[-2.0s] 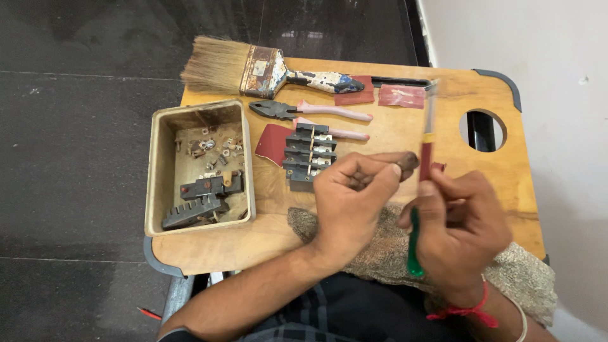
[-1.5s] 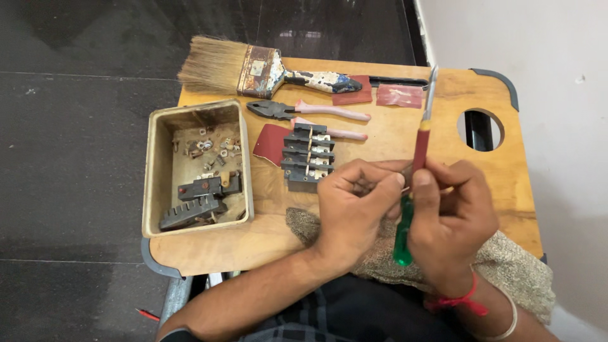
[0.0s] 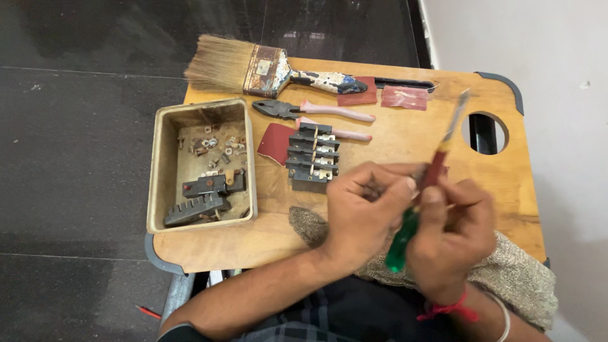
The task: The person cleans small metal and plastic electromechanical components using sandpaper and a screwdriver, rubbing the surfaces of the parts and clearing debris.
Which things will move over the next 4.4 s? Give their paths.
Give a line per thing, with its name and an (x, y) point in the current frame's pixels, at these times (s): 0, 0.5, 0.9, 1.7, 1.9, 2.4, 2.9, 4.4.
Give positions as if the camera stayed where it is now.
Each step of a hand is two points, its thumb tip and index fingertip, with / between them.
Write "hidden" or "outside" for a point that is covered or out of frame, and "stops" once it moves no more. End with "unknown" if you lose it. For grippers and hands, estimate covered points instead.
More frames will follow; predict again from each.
green-handled screwdriver wrapped in sandpaper: (431, 177) (429, 177) (443, 178) (427, 164) (417, 178) (422, 172) (429, 165) (421, 125)
small metal contact strip: (419, 176) (419, 173) (412, 170) (411, 173) (407, 171) (407, 175) (414, 180) (407, 124)
left hand: (404, 183)/(406, 190) (402, 181)/(408, 183) (398, 174)/(402, 178) (398, 174)/(399, 183) (398, 173)/(399, 182) (398, 176)/(399, 183) (402, 178)/(404, 184) (393, 131)/(397, 134)
right hand: (435, 186)/(443, 185) (434, 183)/(438, 183) (451, 183)/(455, 183) (424, 178)/(434, 172) (420, 184)/(428, 176) (423, 184)/(432, 180) (427, 180)/(438, 179) (425, 129)/(429, 128)

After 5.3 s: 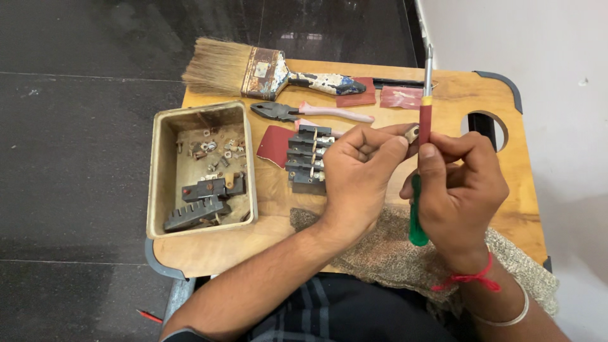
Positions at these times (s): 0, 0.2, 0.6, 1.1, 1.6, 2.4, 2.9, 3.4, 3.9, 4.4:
green-handled screwdriver wrapped in sandpaper: (425, 139) (427, 131) (415, 138) (416, 129) (425, 142) (428, 147) (420, 160) (428, 176) (427, 160) (430, 156)
small metal contact strip: (410, 136) (412, 139) (405, 133) (402, 134) (410, 141) (413, 137) (410, 157) (417, 163) (413, 157) (418, 162)
left hand: (397, 137)/(398, 142) (398, 145)/(400, 151) (394, 141)/(396, 146) (393, 138)/(393, 145) (398, 144)/(399, 150) (401, 139)/(405, 144) (399, 155)/(405, 154) (406, 165)/(406, 166) (403, 164)/(409, 159) (404, 164)/(410, 161)
right hand: (430, 144)/(434, 146) (427, 141)/(431, 142) (418, 147)/(428, 143) (417, 139)/(425, 143) (430, 145)/(436, 146) (431, 154)/(434, 154) (427, 170)/(432, 166) (435, 180)/(440, 174) (429, 170)/(437, 170) (426, 170)/(433, 163)

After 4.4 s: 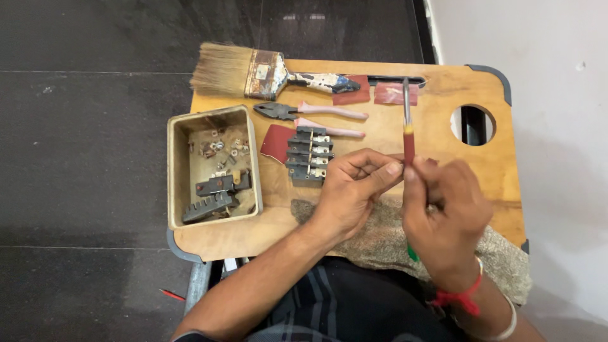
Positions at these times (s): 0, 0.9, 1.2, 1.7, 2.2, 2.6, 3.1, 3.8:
green-handled screwdriver wrapped in sandpaper: (409, 162) (405, 161) (401, 168) (406, 155) (394, 172) (401, 152) (394, 174) (396, 177)
small metal contact strip: (402, 165) (395, 161) (391, 160) (395, 160) (390, 154) (388, 155) (386, 153) (387, 158)
left hand: (389, 167)/(395, 164) (384, 160)/(390, 162) (384, 159)/(390, 158) (381, 161)/(390, 156) (375, 157)/(383, 154) (374, 154)/(382, 155) (370, 155)/(378, 156) (374, 160)/(381, 163)
right hand: (406, 175)/(412, 169) (406, 173)/(415, 169) (404, 175)/(409, 170) (404, 164)/(409, 161) (396, 176)/(401, 172) (395, 165)/(402, 160) (397, 179)/(403, 175) (395, 180)/(402, 177)

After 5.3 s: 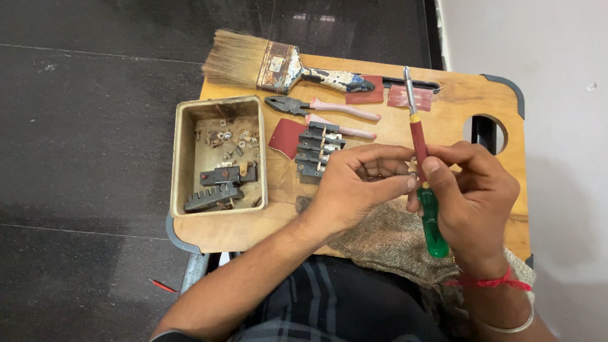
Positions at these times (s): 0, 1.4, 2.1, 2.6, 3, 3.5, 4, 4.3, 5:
green-handled screwdriver wrapped in sandpaper: (421, 158) (420, 173) (428, 174) (416, 172) (412, 183) (413, 179) (425, 159) (451, 169) (407, 176)
small metal contact strip: (412, 169) (411, 163) (410, 153) (408, 165) (404, 168) (404, 165) (414, 181) (407, 170) (399, 171)
left hand: (408, 184)/(417, 155) (413, 174)/(417, 167) (407, 159)/(410, 155) (408, 177)/(410, 173) (406, 177)/(407, 175) (407, 176)/(412, 173) (413, 187)/(419, 183) (405, 174)/(409, 170) (398, 177)/(406, 172)
right hand: (430, 159)/(425, 155) (423, 181)/(431, 180) (433, 179)/(434, 176) (421, 184)/(426, 181) (417, 185)/(423, 182) (417, 184)/(425, 181) (431, 167)/(435, 165) (460, 172)/(459, 170) (415, 183)/(421, 182)

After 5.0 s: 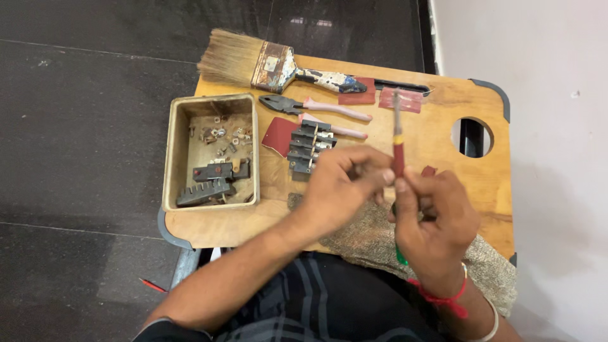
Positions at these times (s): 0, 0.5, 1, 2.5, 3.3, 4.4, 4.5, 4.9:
green-handled screwdriver wrapped in sandpaper: (399, 174) (413, 163) (402, 178) (422, 142) (415, 185) (394, 182) (400, 183) (425, 185)
small metal contact strip: (391, 169) (405, 176) (395, 169) (413, 192) (405, 179) (386, 168) (392, 172) (395, 175)
left hand: (391, 175)/(398, 170) (400, 179)/(404, 176) (399, 177)/(405, 175) (403, 197)/(409, 194) (396, 188)/(405, 174) (387, 175)/(389, 170) (388, 177)/(389, 172) (386, 184)/(387, 171)
right hand: (407, 180)/(412, 180) (408, 175)/(415, 174) (407, 179)/(411, 177) (429, 143)/(429, 146) (420, 189)/(422, 185) (397, 186)/(404, 183) (398, 185)/(405, 184) (432, 188)/(430, 186)

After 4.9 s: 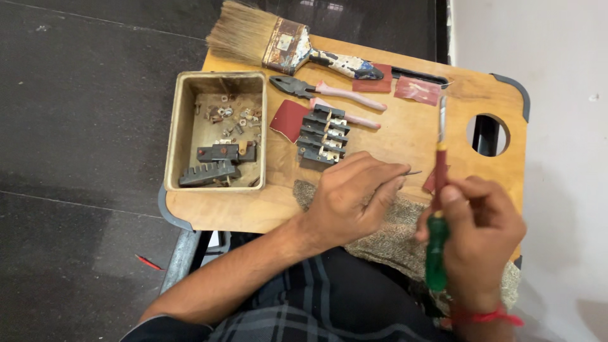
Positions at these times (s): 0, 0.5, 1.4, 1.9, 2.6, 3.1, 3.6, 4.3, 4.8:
green-handled screwdriver wrapped in sandpaper: (440, 185) (422, 185) (411, 186) (418, 185) (421, 175) (433, 165) (434, 157) (419, 178) (426, 164)
small metal contact strip: (411, 173) (412, 179) (406, 160) (412, 158) (414, 160) (423, 173) (424, 181) (420, 175) (417, 171)
left hand: (401, 182)/(403, 168) (410, 190)/(413, 169) (392, 169)/(399, 164) (403, 161)/(403, 155) (393, 162)/(404, 160) (407, 175)/(413, 170) (400, 179)/(413, 178) (398, 169)/(405, 166) (394, 171)/(407, 169)
right hand: (447, 189)/(446, 186) (425, 193)/(433, 186) (416, 186)/(420, 185) (422, 188)/(427, 187) (421, 184)/(425, 181) (432, 175)/(437, 175) (435, 167)/(434, 168) (421, 188)/(426, 187) (425, 178)/(431, 184)

